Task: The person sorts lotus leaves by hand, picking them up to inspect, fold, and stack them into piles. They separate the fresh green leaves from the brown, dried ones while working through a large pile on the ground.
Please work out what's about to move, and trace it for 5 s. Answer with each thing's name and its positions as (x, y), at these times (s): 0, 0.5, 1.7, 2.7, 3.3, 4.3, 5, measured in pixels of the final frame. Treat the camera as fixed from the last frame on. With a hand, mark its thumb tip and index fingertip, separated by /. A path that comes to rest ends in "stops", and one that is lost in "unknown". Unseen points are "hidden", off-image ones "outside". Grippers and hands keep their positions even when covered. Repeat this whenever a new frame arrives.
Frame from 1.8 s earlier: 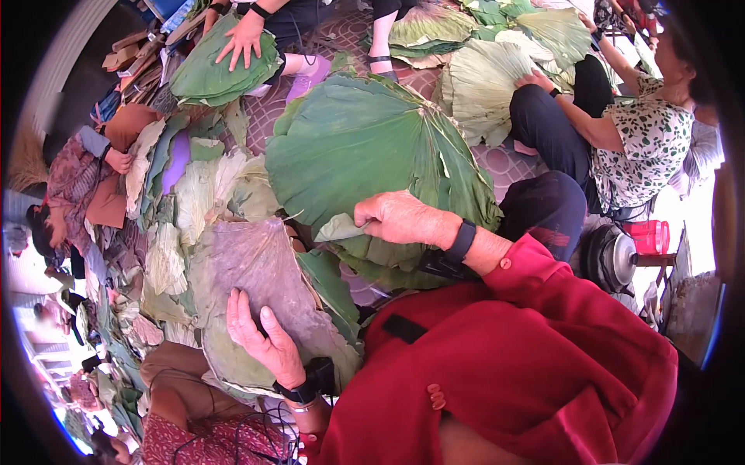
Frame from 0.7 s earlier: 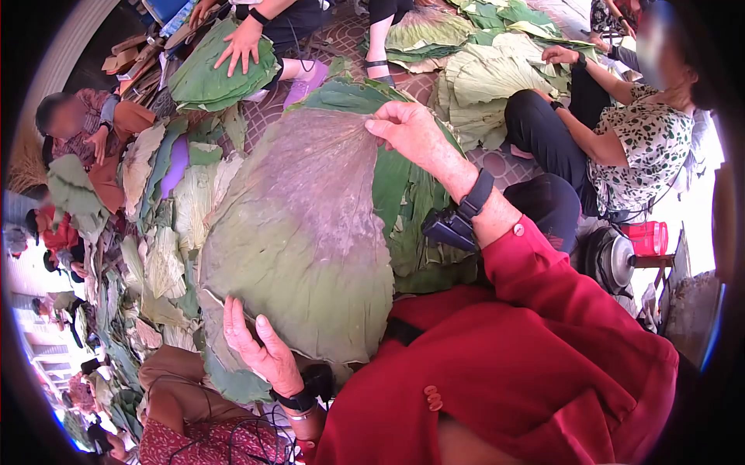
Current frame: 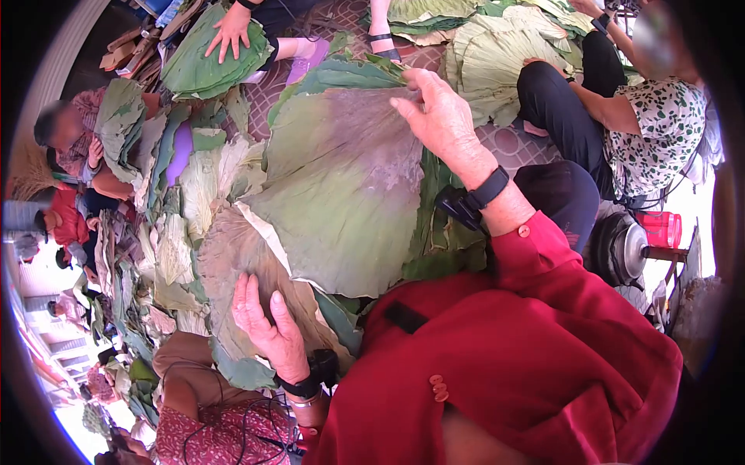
purple-centred green lotus leaf: (343, 192) (345, 179) (370, 126) (396, 35) (388, 182) (375, 165) (362, 177)
left hand: (275, 295)/(252, 277) (272, 300)/(251, 284) (291, 270)/(272, 246) (395, 237)/(374, 220) (379, 260)/(367, 235) (383, 265)/(381, 252) (307, 318)/(299, 299)
right hand: (398, 106)/(409, 81) (420, 105)/(434, 88) outside outside (410, 82)/(418, 79) (413, 76)/(417, 74) (406, 71)/(414, 60)

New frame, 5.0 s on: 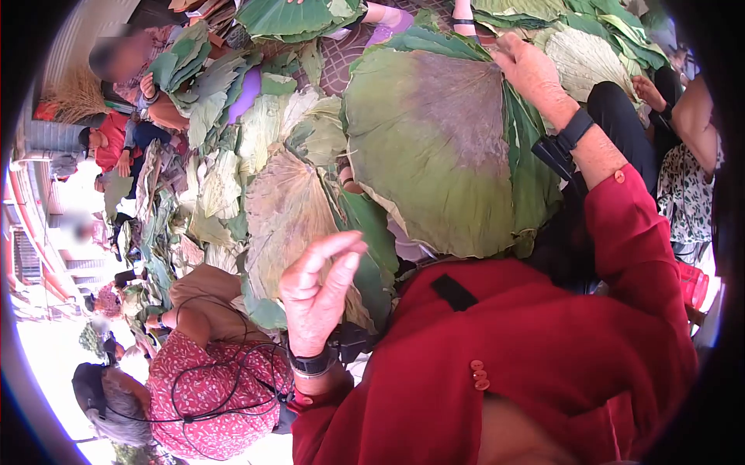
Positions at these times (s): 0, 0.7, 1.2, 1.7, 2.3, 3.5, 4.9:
purple-centred green lotus leaf: (433, 145) (421, 110) (421, 110) (421, 110) (421, 110) hidden hidden
brown dried lotus leaf: (291, 221) (281, 224) (293, 217) (276, 221) (390, 126) (407, 105) (407, 105)
smooth blue-green lotus leaf: hidden hidden hidden hidden (302, 239) (284, 235) (434, 124)
left hand: (360, 259)/(356, 239) (328, 241)/(325, 240) (328, 243)/(324, 239) (325, 243)/(323, 240) (309, 250)/(290, 231) (316, 249)/(303, 233) (310, 250)/(299, 234)
right hand: (494, 55)/(502, 47) (325, 172)/(341, 163) (321, 171)/(338, 160) (320, 173)/(325, 166) (462, 61)/(466, 58) (327, 181)/(347, 167) (470, 79)/(478, 52)

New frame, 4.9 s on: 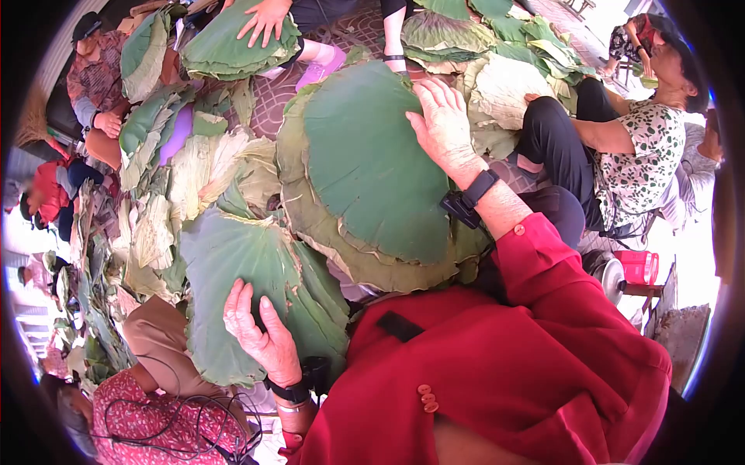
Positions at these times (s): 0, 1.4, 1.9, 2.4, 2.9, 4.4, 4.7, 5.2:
smooth blue-green lotus leaf: (375, 163) (347, 151) (347, 151) (347, 151) hidden hidden hidden hidden
torn green lotus leaf: (250, 285) (231, 284) (246, 251) (357, 178) (346, 166) (338, 157) stops
speckled green lotus leaf: hidden hidden hidden (248, 277) (248, 277) (242, 278) (237, 274) (304, 208)
right hand: (410, 116)/(418, 89) (270, 233)/(276, 215) (289, 186)/(291, 181) (422, 109)/(422, 107) (415, 101)/(418, 94) (276, 233)/(288, 222) (268, 238)/(275, 228) (368, 107)/(376, 111)

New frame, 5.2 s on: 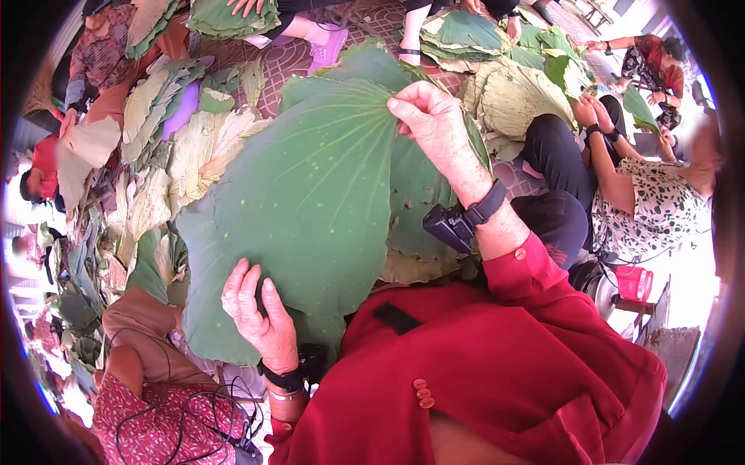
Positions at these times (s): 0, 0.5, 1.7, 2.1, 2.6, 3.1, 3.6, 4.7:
speckled green lotus leaf: (312, 198) (371, 162) (361, 143) stops
large veined green lotus leaf: (209, 291) (209, 291) (209, 291) (209, 291) (209, 291) (209, 291) (209, 291) (258, 299)
left hand: (264, 284)/(256, 268) (319, 255)/(314, 233) (401, 114)/(382, 96) (404, 117)/(387, 98) (406, 116)/(385, 98) (507, 156)/(485, 126) (259, 296)/(237, 279) (282, 301)/(253, 285)
right hand: (390, 104)/(397, 109) (448, 113)/(455, 113) (401, 221)/(411, 194) (400, 214)/(407, 190) (396, 214)/(403, 188) (395, 214)/(402, 182) (382, 214)/(381, 204) (271, 226)/(274, 215)

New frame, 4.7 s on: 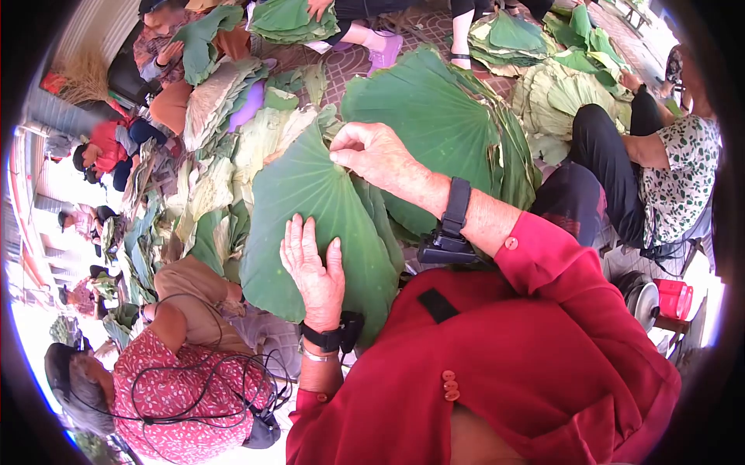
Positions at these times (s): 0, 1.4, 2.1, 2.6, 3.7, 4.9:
large veined green lotus leaf: (312, 227) (436, 145) (472, 218) stops
small blue-green lotus leaf: hidden (319, 209) (299, 210) (285, 213) (445, 121) (436, 135)
left hand: (334, 242)/(309, 219) (378, 219)/(365, 191) (362, 237)/(332, 208) (326, 238)/(324, 230) (365, 234)/(364, 226) (356, 247)/(356, 239)
right hand: (335, 158)/(337, 153) (470, 105)/(478, 99) (349, 168)/(353, 167) (337, 178)/(346, 179) (465, 96)/(474, 95) (463, 105)/(469, 102)

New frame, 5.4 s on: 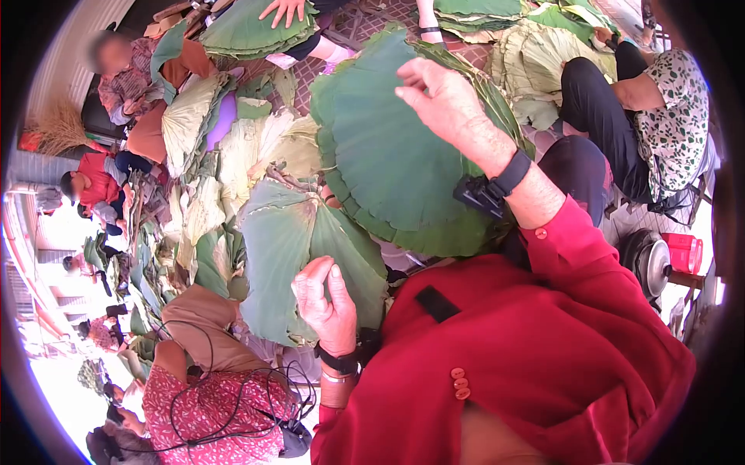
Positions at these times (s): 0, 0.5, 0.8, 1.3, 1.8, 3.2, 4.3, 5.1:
grey-green lotus leaf: (303, 256) (294, 253) (292, 253) (314, 199) (389, 140) (388, 137) (388, 137) hidden
pale-veined green lotus leaf: hidden hidden hidden hidden (349, 246) (314, 251) (332, 166) (401, 131)
bunch of purplish dried lotus leaves: hidden hidden hidden hidden (277, 305) (273, 335) (288, 303) (287, 293)
left hand: (334, 269)/(331, 262) (323, 263)/(308, 250) (321, 259)/(308, 247) (312, 259)/(300, 247) (317, 254)/(308, 240) (289, 290)/(281, 281) (273, 303)/(261, 295) (281, 292)/(271, 281)
right hand: (401, 98)/(404, 84) (323, 208)/(324, 195) (322, 208)/(323, 194) (361, 96)/(362, 90) (466, 62)/(468, 57) (404, 173)/(413, 161) (340, 97)/(331, 95) (455, 82)/(465, 80)

